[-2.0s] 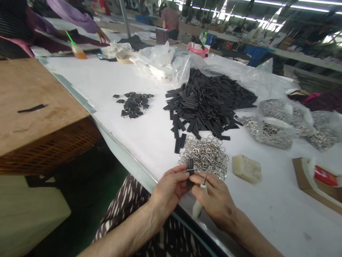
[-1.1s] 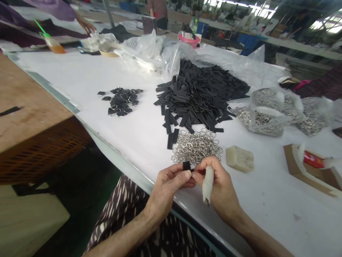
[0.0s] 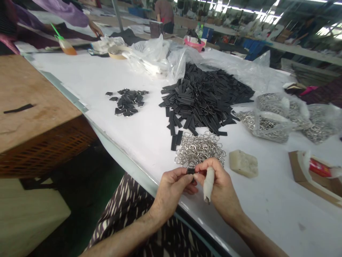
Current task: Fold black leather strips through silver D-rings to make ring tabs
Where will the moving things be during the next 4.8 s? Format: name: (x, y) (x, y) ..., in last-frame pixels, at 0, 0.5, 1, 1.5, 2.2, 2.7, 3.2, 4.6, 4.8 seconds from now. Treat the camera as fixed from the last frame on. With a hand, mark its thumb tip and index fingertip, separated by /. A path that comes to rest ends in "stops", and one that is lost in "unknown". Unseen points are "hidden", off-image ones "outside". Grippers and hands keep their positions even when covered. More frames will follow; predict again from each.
white-handled awl: (209, 183) (209, 184) (208, 183) (228, 179) (239, 175) (285, 169) hidden (277, 157) (305, 163)
left hand: (195, 175)/(196, 181) (196, 176)/(199, 183) (198, 177)/(200, 180) (193, 175)/(197, 180) (192, 174)/(195, 179) (190, 173)/(191, 178) (189, 171)/(188, 177) (201, 173)/(199, 176) (202, 174)/(201, 178)
right hand: (197, 173)/(199, 172) (198, 173)/(200, 174) (197, 174)/(200, 174) (208, 169)/(218, 170) (218, 164)/(224, 167) (255, 158)/(245, 158) unknown

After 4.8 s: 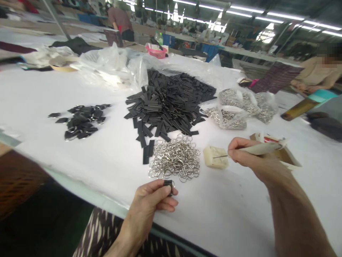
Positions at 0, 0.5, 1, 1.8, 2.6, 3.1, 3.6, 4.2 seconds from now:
white-handled awl: (254, 150) (218, 170) (212, 170) (219, 160) (227, 165) (221, 176) (218, 172) (186, 203)
black leather tab with D-ring: (168, 186) (173, 188) (176, 191) (177, 199) (170, 194) (162, 195) (98, 130) (98, 130)
left hand: (175, 187)/(175, 190) (176, 192)/(180, 195) (179, 196)/(184, 199) (179, 203)/(181, 213) (172, 197)/(174, 205) (163, 195)/(165, 201) (86, 135)/(82, 134) (152, 153)/(154, 155)
right hand: (229, 153)/(233, 158) (198, 176)/(200, 182) (193, 179)/(196, 185) (196, 167)/(204, 176) (201, 168)/(207, 175) (197, 174)/(199, 178) (195, 168)/(194, 164) (180, 192)/(176, 198)

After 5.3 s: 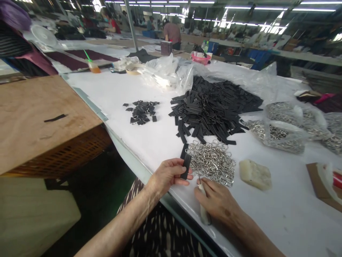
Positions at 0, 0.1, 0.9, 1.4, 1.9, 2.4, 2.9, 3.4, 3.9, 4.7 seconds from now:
white-handled awl: (204, 203) (205, 202) (224, 199) (231, 210) (209, 206) (213, 212) (222, 199) (223, 195) (221, 196) (224, 196)
black leather strip: (185, 166) (186, 168) (207, 191) (199, 180) (200, 176) (196, 181) (201, 176) (201, 177) (202, 180) (203, 182)
silver D-ring: (197, 183) (199, 183) (208, 188) (202, 177) (199, 177) (199, 180) (205, 179) (205, 179) (206, 179) (208, 182)
left hand: (187, 170)/(187, 165) (188, 170)/(188, 167) (201, 191)/(210, 195) (203, 181)/(200, 168) (199, 183)/(198, 173) (200, 180)/(196, 177) (205, 181)/(204, 176) (207, 183)/(208, 184) (206, 185)/(205, 186) (208, 186)/(213, 183)
right hand: (202, 189)/(197, 191) (205, 188)/(199, 190) (214, 186)/(214, 189) (219, 188)/(214, 188) (206, 193)/(201, 201) (208, 195)/(202, 202) (209, 186)/(213, 186) (209, 184)/(213, 183) (209, 184)/(210, 180) (211, 184)/(214, 183)

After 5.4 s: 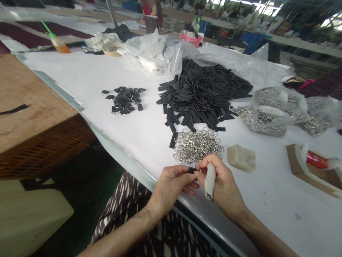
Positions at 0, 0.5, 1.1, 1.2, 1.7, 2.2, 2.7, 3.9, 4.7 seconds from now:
white-handled awl: (210, 180) (207, 181) (246, 173) (258, 169) (284, 149) (271, 149) (283, 150) (245, 166) (237, 161)
black leather strip: (191, 170) (191, 169) (189, 172) (187, 171) (187, 169) (190, 170) (190, 172) (199, 177) (201, 182)
silver D-ring: (196, 170) (195, 169) (190, 179) (188, 178) (192, 176) (196, 177) (196, 179) hidden hidden
left hand: (197, 175)/(202, 177) (197, 174)/(200, 177) (192, 172)/(194, 177) (192, 172)/(193, 176) (197, 170)/(195, 173) (202, 172)/(200, 175) (201, 172)/(200, 177) (204, 182)/(209, 186) (204, 187)/(207, 195)
right hand: (198, 172)/(202, 171) (198, 173)/(200, 171) (218, 165)/(222, 167) (231, 161)/(227, 161) (259, 145)/(263, 156) (257, 149)/(259, 155) (261, 149)/(265, 157) (223, 166)/(225, 174) (217, 161)/(224, 173)

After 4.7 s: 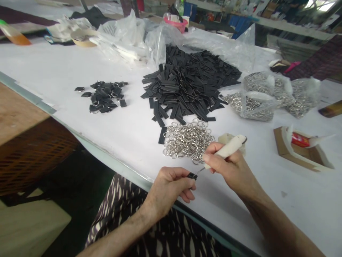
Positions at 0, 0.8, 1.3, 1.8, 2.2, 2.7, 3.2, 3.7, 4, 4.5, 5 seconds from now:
white-handled awl: (224, 151) (247, 144) (241, 149) (252, 142) (237, 143) (201, 159) (187, 170) (207, 159) (207, 159) (211, 161) (212, 162)
black leather strip: (192, 176) (186, 176) (168, 159) (114, 105) stops
black leather strip: (162, 136) (162, 136) (162, 136) (162, 136) (161, 131) (169, 142) (168, 152) (182, 161) (185, 166) (187, 168) (187, 171)
silver D-ring: hidden hidden hidden hidden hidden hidden (180, 159) (191, 152) stops
left hand: (194, 181)/(198, 189) (189, 178)/(190, 186) (169, 161)/(169, 165) (108, 109)/(105, 108) (164, 137)/(163, 135) (163, 145)/(169, 145) (169, 150)/(170, 150) (183, 162)/(183, 159) (187, 166)/(188, 167) (189, 168)/(190, 168) (188, 172)/(187, 171)
right hand: (205, 154)/(212, 165) (222, 147)/(229, 156) (216, 147)/(215, 146) (233, 134)/(231, 136) (223, 141)/(225, 141) (195, 159)/(192, 158) (187, 162)/(180, 166) (195, 153)/(197, 151) (195, 153)/(198, 151) (198, 154)/(200, 152) (196, 157)/(198, 154)

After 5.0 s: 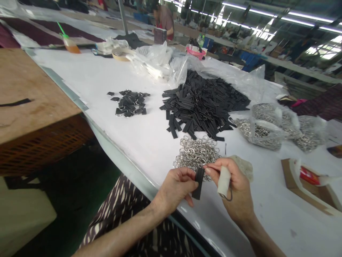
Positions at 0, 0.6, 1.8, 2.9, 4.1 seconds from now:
white-handled awl: (224, 179) (208, 191) (202, 194) (198, 201) (211, 194)
black leather strip: (198, 183) (195, 181) (187, 171) (184, 173) (190, 169)
silver D-ring: (203, 167) (196, 166) (188, 169) (186, 173) (193, 174)
left hand: (200, 184)/(199, 183) (193, 183)/(198, 162) (188, 172)/(187, 167) (188, 168)/(186, 167) (193, 171)/(195, 170)
right hand: (209, 171)/(211, 169) (205, 179)/(199, 180) (199, 183)/(194, 189) (193, 188)/(189, 199) (199, 181)/(200, 174)

